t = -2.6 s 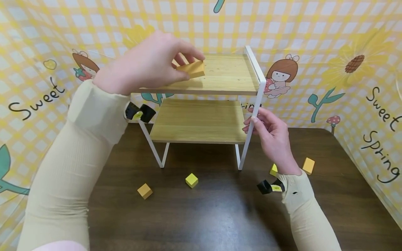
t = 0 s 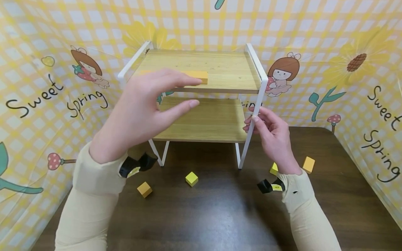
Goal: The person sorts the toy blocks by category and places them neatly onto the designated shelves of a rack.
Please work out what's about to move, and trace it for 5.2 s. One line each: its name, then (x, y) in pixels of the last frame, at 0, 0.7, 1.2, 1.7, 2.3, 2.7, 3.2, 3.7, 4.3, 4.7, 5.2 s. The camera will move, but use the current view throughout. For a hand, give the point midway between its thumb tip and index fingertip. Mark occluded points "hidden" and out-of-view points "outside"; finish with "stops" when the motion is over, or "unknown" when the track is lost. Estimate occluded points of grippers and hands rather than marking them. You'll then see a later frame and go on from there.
left hand: (192, 94) (179, 119) (150, 118) (126, 113) (137, 111) (135, 108) (135, 107) (136, 108) (137, 107) stops
right hand: (243, 113) (243, 113) (243, 114) (243, 114) (243, 114) (244, 114) (243, 116) (252, 120) (260, 123) (264, 127) (270, 132)

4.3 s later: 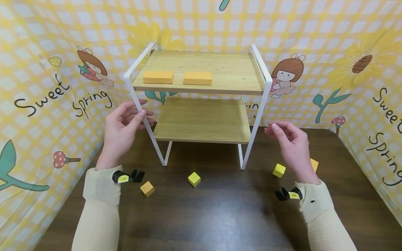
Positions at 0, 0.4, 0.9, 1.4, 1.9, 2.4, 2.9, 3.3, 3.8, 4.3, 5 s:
right hand: (263, 124) (268, 128) (274, 133) (284, 135) (297, 138) (303, 144) (306, 156) (305, 160) (304, 162) (304, 163) (302, 160)

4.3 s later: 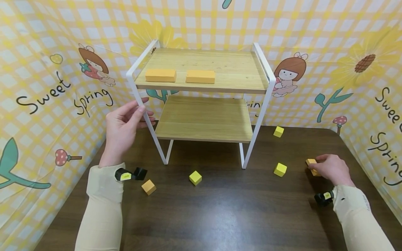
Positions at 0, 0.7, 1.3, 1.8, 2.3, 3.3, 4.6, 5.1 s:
orange rectangular block: (312, 167) (312, 163) (309, 161) (304, 158) (301, 155) (294, 151) (287, 148) (284, 145)
right hand: (306, 162) (303, 159) (298, 156) (293, 153) (290, 151) (283, 147) (271, 146) (267, 142)

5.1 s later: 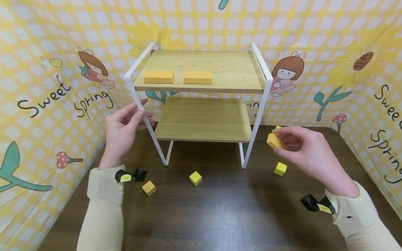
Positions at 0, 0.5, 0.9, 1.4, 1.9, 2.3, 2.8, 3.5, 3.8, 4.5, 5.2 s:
orange rectangular block: (276, 144) (270, 143) (265, 141) (262, 135) (260, 131) (259, 131) (259, 132) (257, 120) (256, 113) (250, 89) (244, 61)
right hand: (265, 142) (259, 142) (255, 140) (250, 134) (248, 132) (247, 131) (246, 131) (246, 121) (244, 115) (241, 90) (233, 64)

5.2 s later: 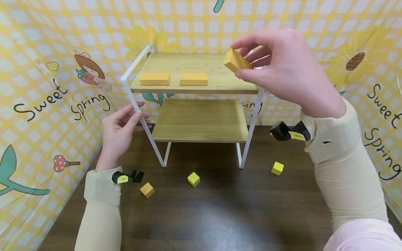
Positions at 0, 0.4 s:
orange rectangular block: (238, 63) (232, 71)
right hand: (227, 65) (221, 72)

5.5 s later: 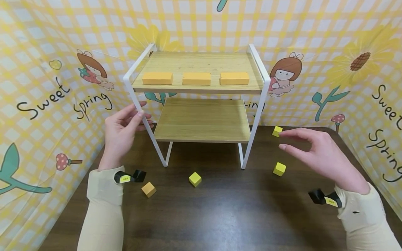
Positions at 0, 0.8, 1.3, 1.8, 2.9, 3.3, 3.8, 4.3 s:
right hand: (271, 142) (270, 151) (270, 159) (271, 165) (271, 166) (271, 165) (270, 165) (267, 163)

